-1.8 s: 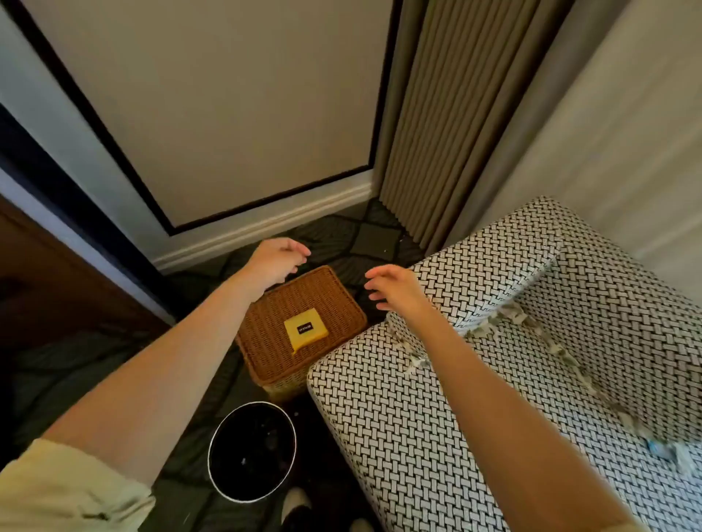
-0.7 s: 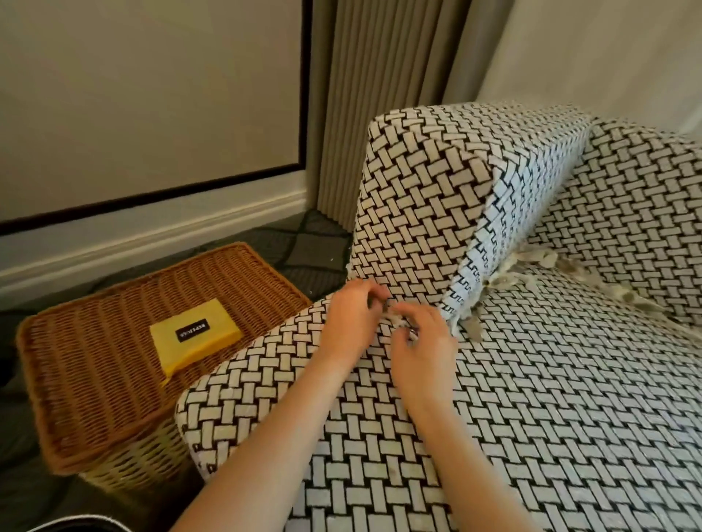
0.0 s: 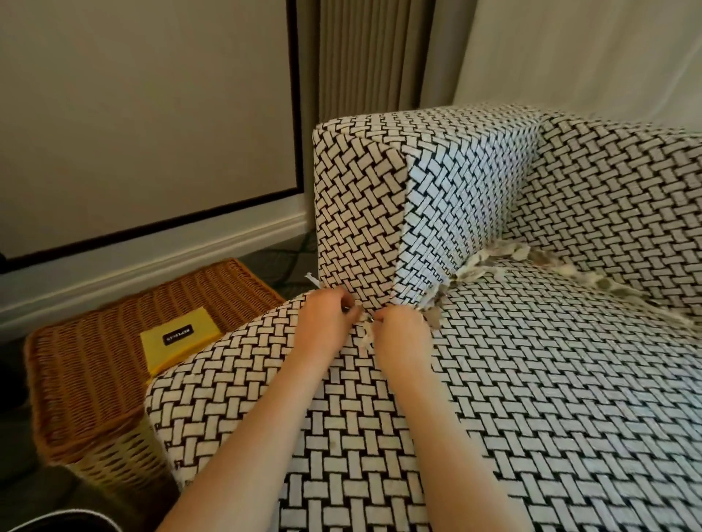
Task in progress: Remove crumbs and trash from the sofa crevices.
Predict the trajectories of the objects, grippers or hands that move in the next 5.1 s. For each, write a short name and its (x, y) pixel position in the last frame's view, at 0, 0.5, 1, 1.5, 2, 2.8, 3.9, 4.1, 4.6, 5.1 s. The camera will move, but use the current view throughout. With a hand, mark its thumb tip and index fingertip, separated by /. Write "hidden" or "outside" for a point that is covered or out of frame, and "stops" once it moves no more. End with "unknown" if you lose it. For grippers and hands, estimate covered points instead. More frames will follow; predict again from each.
left hand: (361, 298)/(353, 295) (320, 287)/(325, 282) (364, 270)/(370, 270) (353, 299)/(349, 289) (355, 292)/(348, 274) (348, 288)/(346, 281) (393, 320)/(405, 318) (399, 328)/(402, 313) (420, 330)/(394, 308) (438, 317)/(394, 307)
right hand: (381, 320)/(374, 320) (375, 290)/(367, 302) (372, 292)/(359, 283) (388, 325)/(387, 324) (440, 282)/(442, 295) (434, 294)/(429, 287) (429, 310)/(423, 307) (421, 309)/(416, 311) (412, 307)/(418, 326) (405, 310)/(417, 322)

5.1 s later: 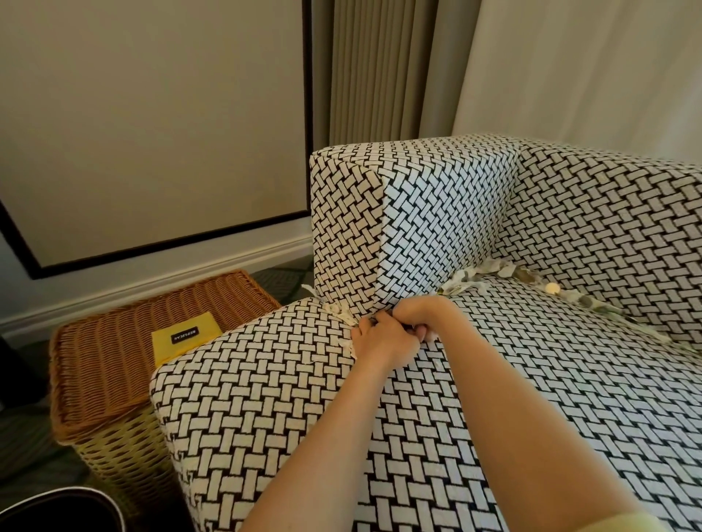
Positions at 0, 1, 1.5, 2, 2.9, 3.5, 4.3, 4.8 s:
yellow zip pouch with black label: (185, 337) (185, 337) (185, 337) (185, 337) (185, 337) (188, 330) (222, 268) (269, 285)
handful of silver coins: hidden hidden hidden (367, 321) (274, 313) (224, 309) (242, 267) (302, 271)
left hand: (418, 323)/(381, 314) (394, 321)/(389, 311) (394, 314)/(390, 305) (369, 283)/(371, 277) (164, 327)/(169, 315) (209, 361)/(209, 335) (213, 275)/(222, 260) (268, 285)/(260, 268)
right hand: (390, 317)/(398, 326) (393, 317)/(398, 326) (408, 313)/(397, 309) (365, 301)/(357, 298) (213, 295)/(201, 293) (219, 294)/(205, 291) (216, 245)/(228, 261) (284, 262)/(288, 265)

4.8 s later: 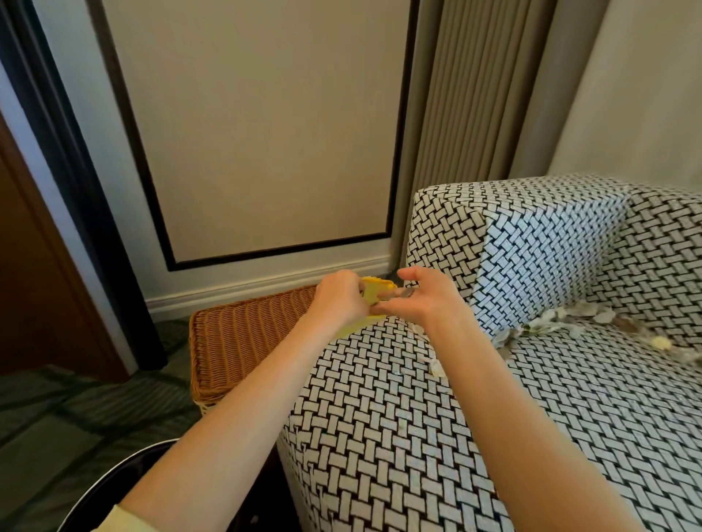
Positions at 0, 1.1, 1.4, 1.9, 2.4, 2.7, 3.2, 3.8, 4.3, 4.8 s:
yellow zip pouch with black label: (371, 301) (373, 341) (378, 377) (419, 358) stops
bunch of white tissue and paper scraps: (438, 367) (438, 367) (438, 367) (438, 367) (438, 367) (436, 335) (438, 327) (444, 336) (462, 340) (490, 322)
left hand: (370, 301)/(363, 285) (373, 328)/(392, 317) (401, 316)/(409, 315) (405, 300)/(400, 284) (402, 313)/(405, 307) (411, 321)/(409, 310) (430, 308)/(424, 293) (426, 312)/(428, 304) (407, 333)/(410, 322) (443, 340)/(437, 339)
right hand: (390, 283)/(387, 285) (390, 341)/(390, 306) (416, 380)/(394, 360) (443, 338)/(434, 323) (441, 331)/(430, 321) (437, 330)/(430, 318) (425, 332)/(421, 325) (442, 327)/(443, 334) (466, 326)/(469, 343) (486, 295)/(492, 320)

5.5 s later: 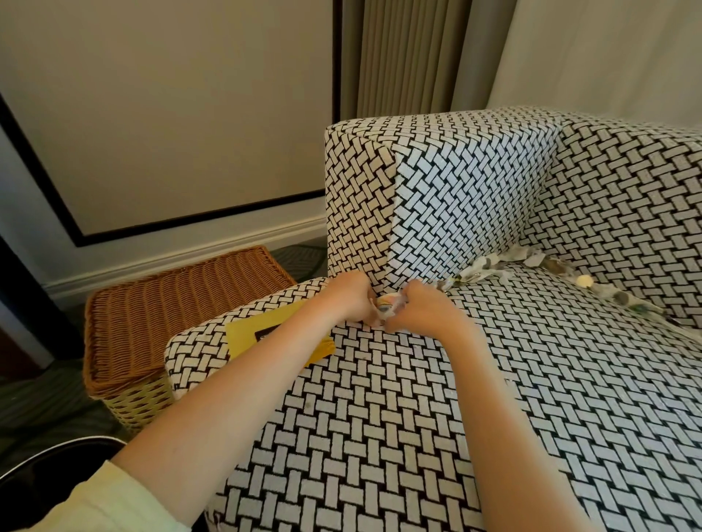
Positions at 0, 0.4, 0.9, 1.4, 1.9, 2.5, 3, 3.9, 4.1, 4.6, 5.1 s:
bunch of white tissue and paper scraps: (387, 306) (393, 302) (425, 278) (436, 289) (451, 289) (458, 304) (448, 307) (455, 292) (461, 285) (416, 274) (365, 302)
left hand: (377, 321)/(373, 303) (358, 312)/(379, 308) (374, 311)/(354, 299) (366, 314)/(371, 316) (403, 313)/(415, 292) (456, 323)/(426, 282) (438, 341)/(451, 299) (442, 309)/(454, 299) (450, 302)/(449, 292) (456, 273)/(438, 277) (384, 296)/(364, 277)
right hand: (380, 322)/(399, 300) (402, 303)/(404, 293) (421, 288)/(428, 271) (425, 302)/(437, 304) (446, 298)/(456, 312) (453, 328)/(461, 317) (448, 338)/(453, 327) (443, 307)/(443, 305) (446, 295)/(451, 297) (406, 293)/(418, 280) (426, 344)/(439, 317)

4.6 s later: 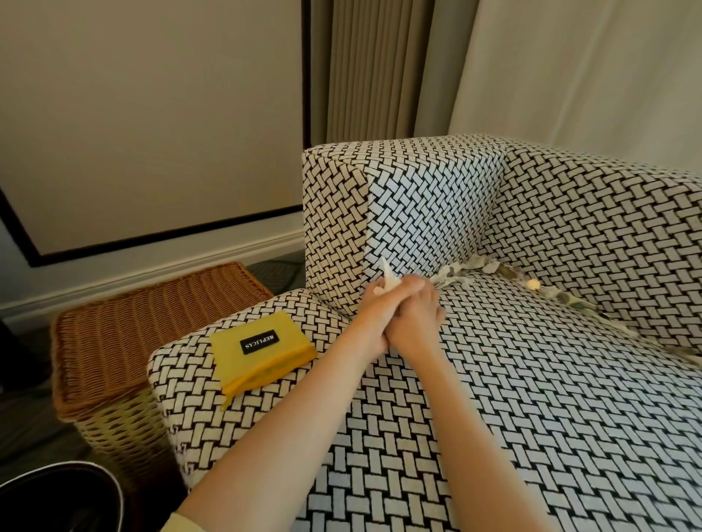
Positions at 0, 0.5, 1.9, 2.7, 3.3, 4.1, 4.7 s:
bunch of white tissue and paper scraps: (388, 281) (343, 308) (378, 329) (382, 327) (380, 327) (363, 327) (377, 328)
left hand: (423, 279)/(408, 284) (361, 302)/(342, 286) (386, 348)/(394, 322) (396, 344)/(399, 320) (390, 339)/(395, 321) (389, 334)/(381, 312) (395, 341)/(393, 318)
right hand: (380, 298)/(391, 287) (399, 345)/(411, 320) (419, 357)/(408, 344) (411, 350)/(403, 342) (399, 343)/(389, 343) (397, 357)/(394, 344) (430, 349)/(422, 338)

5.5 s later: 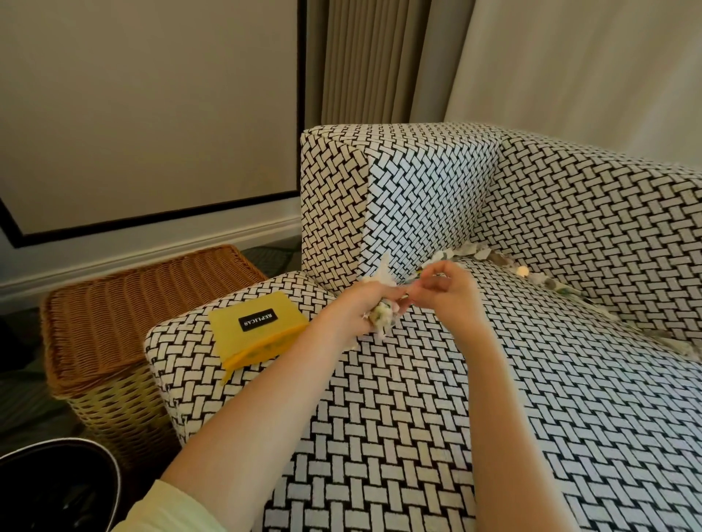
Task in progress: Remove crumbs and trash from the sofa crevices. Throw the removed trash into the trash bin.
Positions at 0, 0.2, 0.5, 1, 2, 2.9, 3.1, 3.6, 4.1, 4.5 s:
bunch of white tissue and paper scraps: (382, 305) (381, 294) (363, 289) (332, 292) (348, 298) (263, 270) (165, 283) outside outside outside
left hand: (406, 298)/(405, 297) (401, 272)/(401, 275) (388, 273)/(383, 268) (357, 281)/(343, 273) (371, 298)/(366, 285) (294, 258)/(296, 253) (202, 264)/(201, 261) (40, 384)/(43, 380) (23, 479)/outside outside/(18, 427)
right hand: (409, 291)/(420, 277) (394, 276)/(406, 268) (386, 273)/(383, 254) (336, 350)/(342, 333) (386, 329)/(389, 309) (293, 257)/(291, 252) (212, 265)/(194, 259) (6, 389)/outside (19, 480)/(10, 487) (44, 444)/(41, 451)

